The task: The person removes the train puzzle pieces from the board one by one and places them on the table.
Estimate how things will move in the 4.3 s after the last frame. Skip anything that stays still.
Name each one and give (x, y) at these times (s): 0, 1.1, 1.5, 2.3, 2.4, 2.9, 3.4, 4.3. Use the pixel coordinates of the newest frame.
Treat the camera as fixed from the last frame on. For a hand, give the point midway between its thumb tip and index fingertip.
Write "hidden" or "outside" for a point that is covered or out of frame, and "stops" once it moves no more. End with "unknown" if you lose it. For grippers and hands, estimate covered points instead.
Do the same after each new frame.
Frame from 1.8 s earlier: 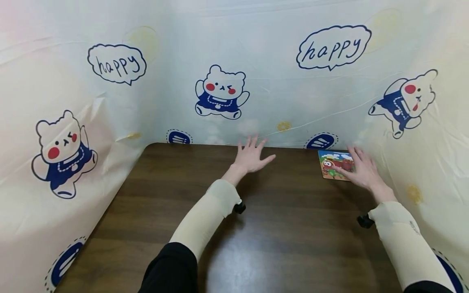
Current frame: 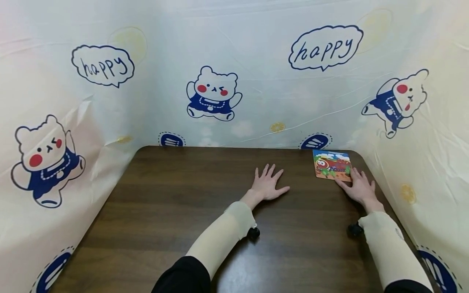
colorful train puzzle board: (333, 165) (333, 165) (327, 164) (314, 167) (311, 167) (300, 170) (294, 170) (288, 172)
right hand: (339, 173) (335, 170) (335, 170) (320, 173) (318, 173) (307, 177) (299, 176) (293, 176)

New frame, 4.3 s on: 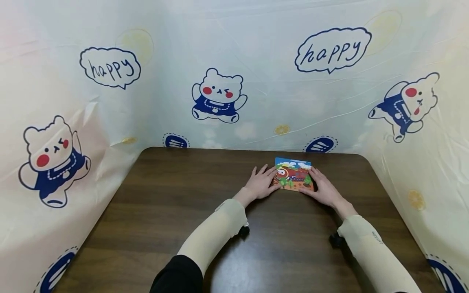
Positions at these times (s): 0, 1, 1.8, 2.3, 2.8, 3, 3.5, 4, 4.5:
colorful train puzzle board: (293, 175) (282, 176) (271, 176) (262, 176) (254, 177) (252, 178) (245, 179) (242, 179) (240, 180)
right hand: (298, 179) (286, 181) (275, 181) (266, 181) (259, 182) (256, 182) (249, 183) (245, 183) (243, 184)

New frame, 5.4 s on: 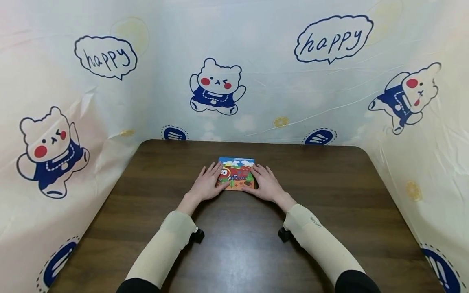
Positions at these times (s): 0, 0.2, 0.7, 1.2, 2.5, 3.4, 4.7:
right hand: (240, 178) (242, 175) (241, 167) (239, 165) (240, 165) stops

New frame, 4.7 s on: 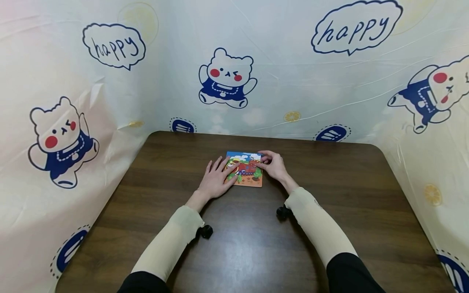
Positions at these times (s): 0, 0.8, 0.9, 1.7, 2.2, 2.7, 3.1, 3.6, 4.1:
red and white puzzle piece: (256, 159) (280, 161) (282, 162) (300, 163) (310, 165) (316, 166) stops
right hand: (251, 158) (276, 159) (278, 160) (296, 162) (306, 165) (314, 167) (314, 167) (292, 158) (263, 156)

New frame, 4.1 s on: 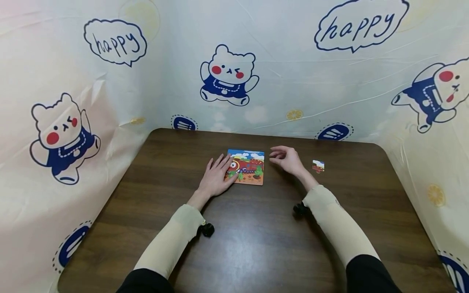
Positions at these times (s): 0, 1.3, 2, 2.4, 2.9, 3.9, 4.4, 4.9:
blue and white cloud puzzle piece: (248, 156) (247, 156) (247, 156) (246, 155) (258, 155) (290, 160) (297, 162) (296, 165)
right hand: (264, 154) (242, 156) (240, 155) (241, 154) (255, 154) (288, 158) (295, 162) (296, 166)

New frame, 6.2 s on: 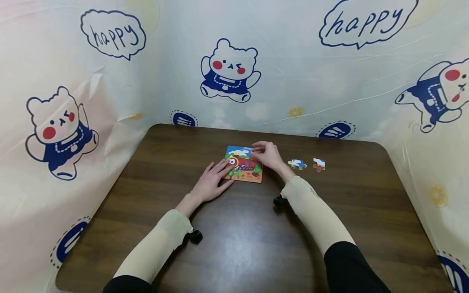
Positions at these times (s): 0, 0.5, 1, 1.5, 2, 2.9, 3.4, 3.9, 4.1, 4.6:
blue and green puzzle piece: (236, 153) (236, 153) (236, 153) (235, 152) (235, 152) (236, 153) (249, 152) (267, 156) (272, 156) (278, 159)
right hand: (245, 150) (234, 150) (232, 152) (231, 151) (231, 151) (233, 151) (245, 151) (264, 154) (270, 155) (276, 158)

